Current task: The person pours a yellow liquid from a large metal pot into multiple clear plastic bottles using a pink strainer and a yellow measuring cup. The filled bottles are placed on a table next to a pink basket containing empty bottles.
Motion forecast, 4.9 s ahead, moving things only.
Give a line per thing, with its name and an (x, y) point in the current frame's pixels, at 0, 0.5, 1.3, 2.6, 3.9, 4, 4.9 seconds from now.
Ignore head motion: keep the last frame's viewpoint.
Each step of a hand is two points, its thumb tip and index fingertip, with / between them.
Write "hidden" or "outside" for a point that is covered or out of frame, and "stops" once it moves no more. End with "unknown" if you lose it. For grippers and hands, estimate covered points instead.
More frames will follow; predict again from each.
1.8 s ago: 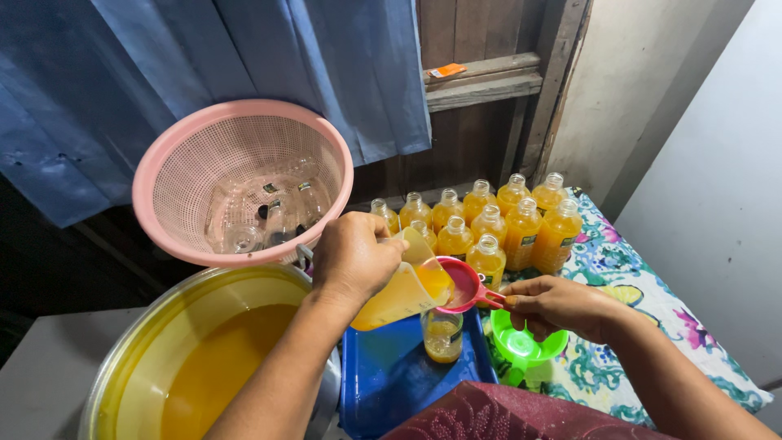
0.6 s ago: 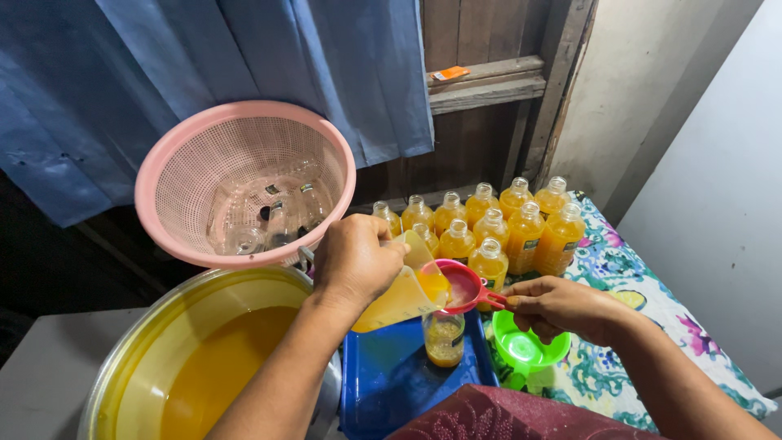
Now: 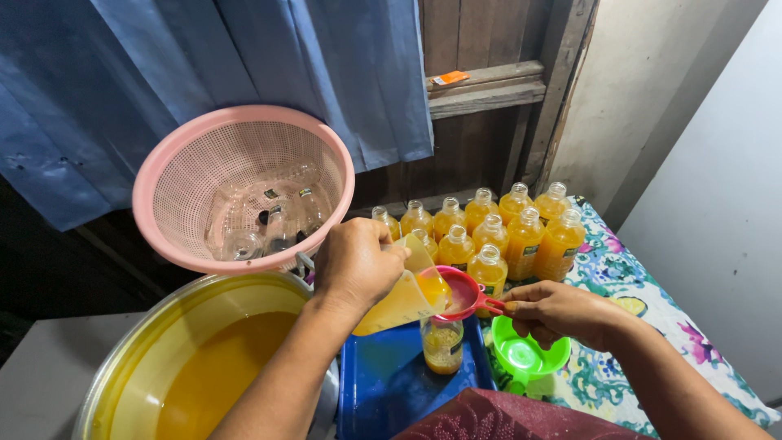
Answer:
left hand: (407, 249)/(388, 255) (407, 249)/(390, 253) (408, 250)/(392, 250) (409, 249)/(396, 245) stops

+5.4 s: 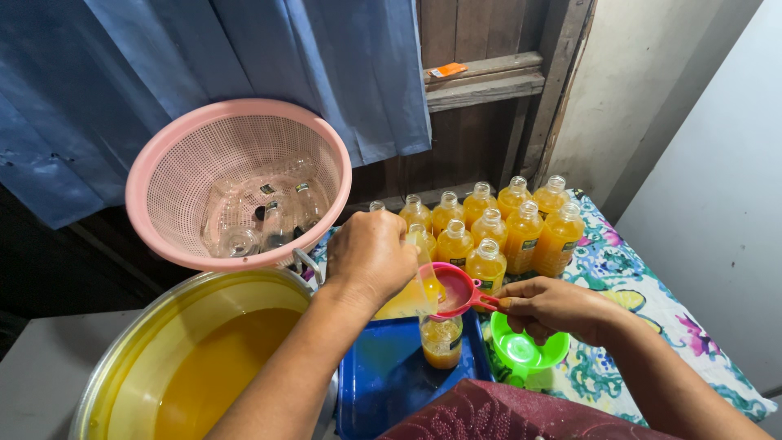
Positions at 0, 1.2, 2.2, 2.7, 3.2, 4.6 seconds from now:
yellow measuring cup: (407, 288) (408, 286) (399, 281) (389, 269) (383, 263) (196, 371)
left hand: (403, 247)/(400, 248) (414, 249)/(410, 243) (412, 245)/(410, 243) (423, 249)/(420, 247) (431, 256)/(430, 253) (186, 342)/(186, 346)
right hand: (503, 305)/(489, 314) (505, 308)/(497, 319) (502, 307)/(493, 321) (500, 307)/(492, 320) (498, 306)/(489, 316) (287, 374)/(287, 356)

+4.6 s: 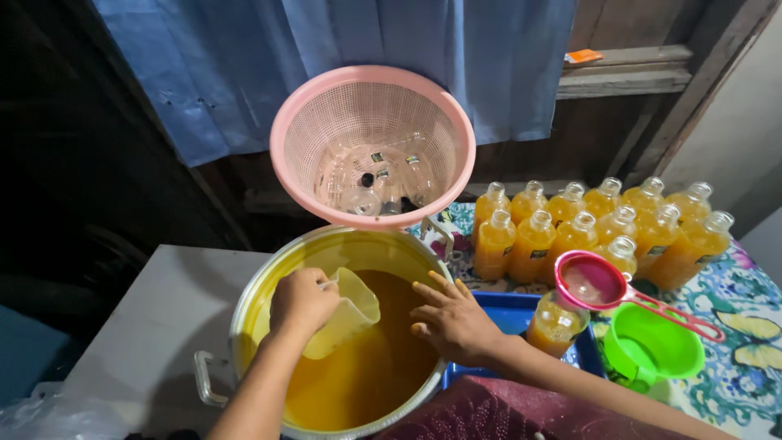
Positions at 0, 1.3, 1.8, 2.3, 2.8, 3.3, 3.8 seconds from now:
yellow measuring cup: (338, 313) (377, 328) (436, 260) (517, 246) (538, 252) (548, 255) (546, 256)
left hand: (333, 284)/(330, 288) (361, 303)/(359, 317) (418, 221)/(418, 235) (502, 205)/(496, 221) (539, 209)/(522, 218) (557, 214)/(541, 218) (559, 215)/(542, 219)
right hand: (419, 331)/(413, 314) (418, 311)/(413, 301) (609, 245)/(613, 235) (646, 308)/(632, 298) stops

